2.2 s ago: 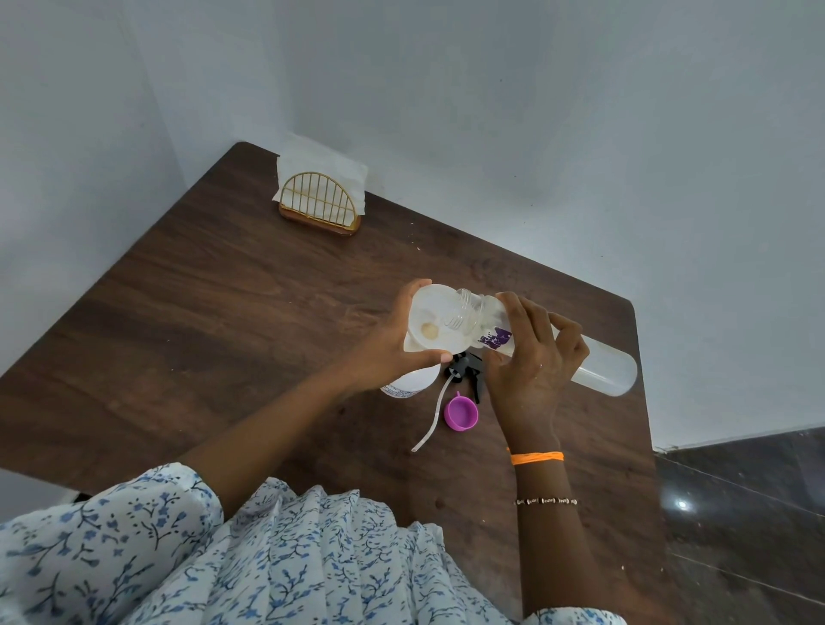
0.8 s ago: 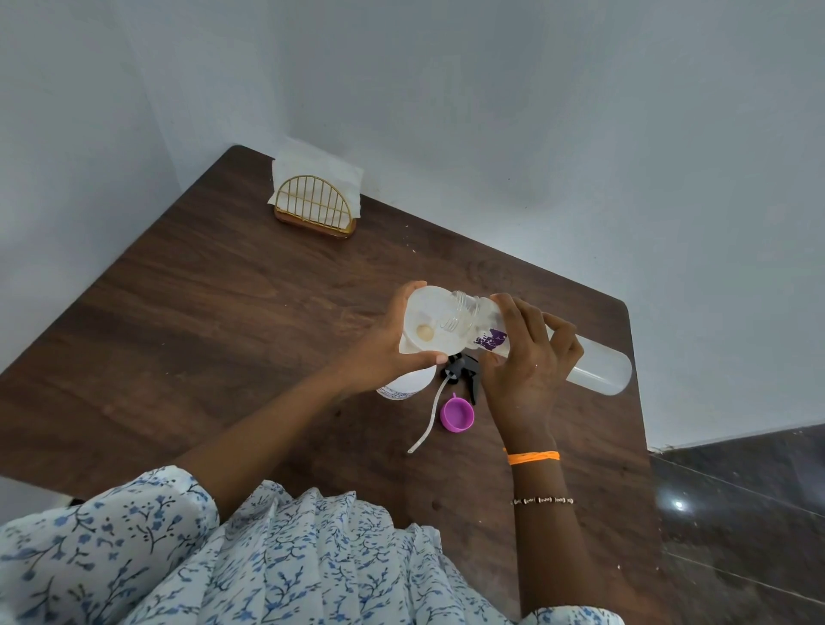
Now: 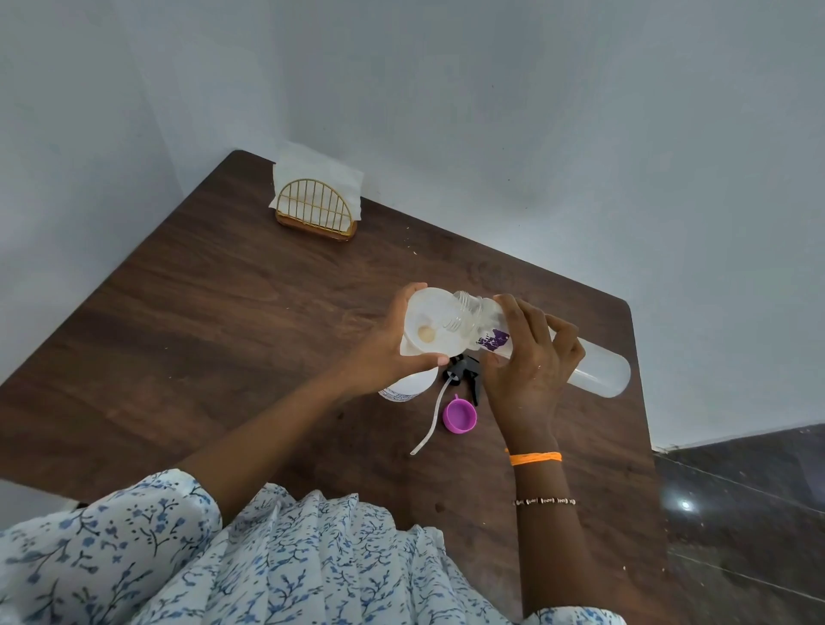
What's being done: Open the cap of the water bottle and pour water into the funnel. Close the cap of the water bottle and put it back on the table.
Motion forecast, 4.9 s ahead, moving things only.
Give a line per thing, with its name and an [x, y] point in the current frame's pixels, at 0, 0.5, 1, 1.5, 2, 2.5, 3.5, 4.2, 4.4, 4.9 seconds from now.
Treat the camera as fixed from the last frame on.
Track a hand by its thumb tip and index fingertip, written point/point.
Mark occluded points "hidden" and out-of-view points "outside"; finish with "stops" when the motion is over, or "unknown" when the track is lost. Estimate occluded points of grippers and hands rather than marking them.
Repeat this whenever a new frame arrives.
clear water bottle: [543, 343] [534, 323] [584, 239] [573, 196] [542, 188] [524, 204] [515, 202] [512, 156] [519, 161] [524, 162]
purple bottle cap: [460, 416] [460, 416] [460, 416] [460, 416] [460, 416] [460, 416] [523, 337] outside outside outside
left hand: [449, 357]/[428, 282] [448, 353]/[426, 279] [456, 346]/[429, 277] [474, 286]/[446, 218] [519, 275]/[515, 229] [505, 294]/[500, 238] [506, 285]/[490, 233] [506, 230]/[492, 179] [510, 236]/[498, 178] [504, 234]/[507, 171]
right hand: [492, 347]/[502, 300] [495, 323]/[529, 270] [545, 239]/[613, 171] [558, 156]/[597, 122] [570, 133]/[595, 110] [534, 352]/[522, 347] [507, 325]/[514, 315] outside outside outside

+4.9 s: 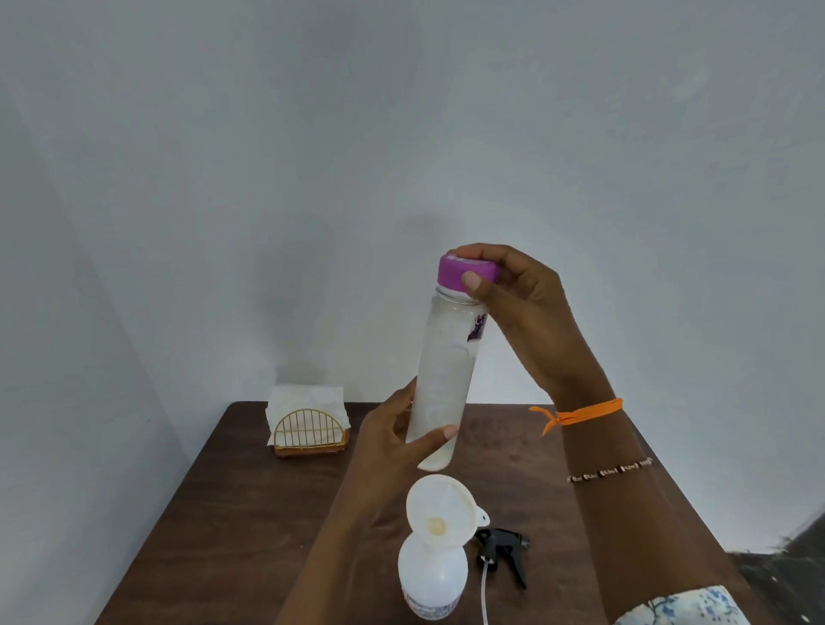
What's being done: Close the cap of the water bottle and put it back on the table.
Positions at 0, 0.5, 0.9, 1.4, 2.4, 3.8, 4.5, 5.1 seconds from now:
purple bottle cap: [467, 273] [460, 273] [459, 281] [449, 282] [460, 286] [456, 281] [467, 288] [471, 290]
left hand: [456, 426]/[438, 380] [457, 424]/[432, 376] [459, 427]/[433, 378] [455, 431]/[429, 379] [463, 435]/[439, 383] [463, 433]/[438, 379] [468, 437]/[446, 384] [470, 438]/[446, 384]
right hand: [463, 278]/[458, 253] [452, 281]/[456, 250] [490, 276]/[457, 256] [470, 270]/[450, 259] [470, 287]/[460, 257] [463, 302]/[486, 239] [489, 282]/[477, 252] [485, 287]/[462, 258]

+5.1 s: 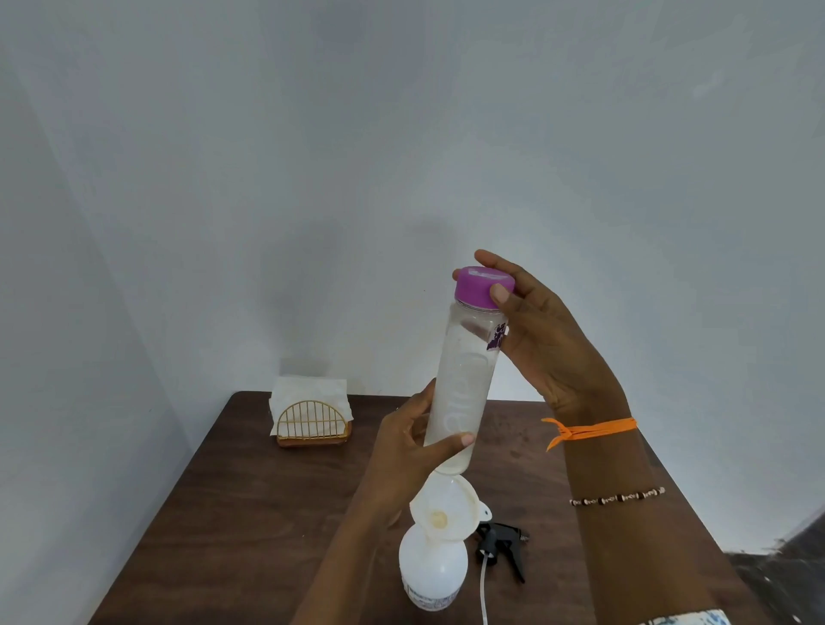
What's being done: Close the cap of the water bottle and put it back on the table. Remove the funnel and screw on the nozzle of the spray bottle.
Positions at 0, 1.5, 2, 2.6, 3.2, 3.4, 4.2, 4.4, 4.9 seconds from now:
clear water bottle: [464, 376] [464, 354] [424, 383] [395, 400] [390, 396] stops
purple bottle cap: [485, 287] [498, 277] [441, 339] [401, 361] [391, 358] stops
white plastic funnel: [445, 508] [445, 508] [445, 508] [445, 508] [445, 508] [445, 508] [444, 506] [446, 506] [476, 497]
left hand: [476, 434]/[454, 379] [469, 402]/[440, 354] [401, 434]/[398, 406] [385, 434]/[383, 412] [393, 426]/[393, 410] [398, 426]/[399, 410] [419, 532]/[436, 505] [439, 545]/[439, 507] [442, 538]/[442, 512]
right hand: [499, 285]/[474, 255] [486, 278]/[488, 253] [430, 350]/[437, 321] [394, 369]/[399, 348] [394, 371]/[400, 342] [426, 370]/[428, 354] [468, 500]/[466, 489] [476, 501]/[466, 491] [501, 495]/[492, 484]

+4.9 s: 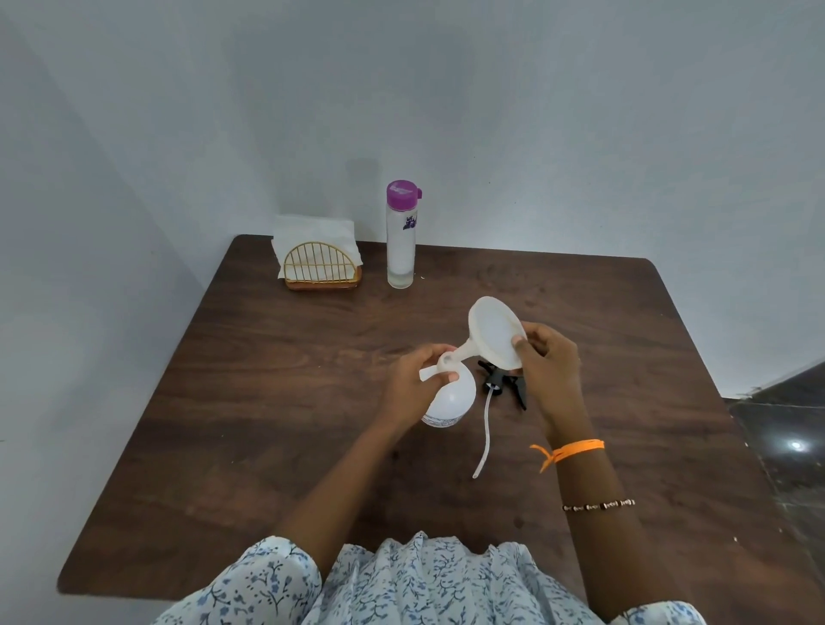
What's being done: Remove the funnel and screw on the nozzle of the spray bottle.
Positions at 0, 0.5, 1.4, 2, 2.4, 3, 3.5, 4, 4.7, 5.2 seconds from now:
white plastic funnel: [492, 335] [499, 335] [500, 301] [453, 271] [450, 265] [461, 268] stops
black spray nozzle with tube: [500, 380] [500, 380] [500, 380] [500, 380] [500, 380] [500, 380] [490, 387] [503, 367] [535, 233] [508, 252]
left hand: [453, 372]/[454, 349] [453, 372]/[454, 348] [428, 342]/[446, 319] [431, 295]/[435, 282] [430, 292]/[434, 283] [424, 327]/[445, 313] [450, 372]/[461, 352] [457, 365]/[458, 353] stops
right hand: [518, 335]/[509, 324] [517, 341]/[509, 329] [508, 317]/[507, 307] [475, 275]/[467, 265] [468, 269]/[463, 255] [497, 339]/[494, 337] [480, 400]/[490, 390] [491, 377]/[511, 372] [514, 263]/[543, 247] [487, 292]/[515, 264]

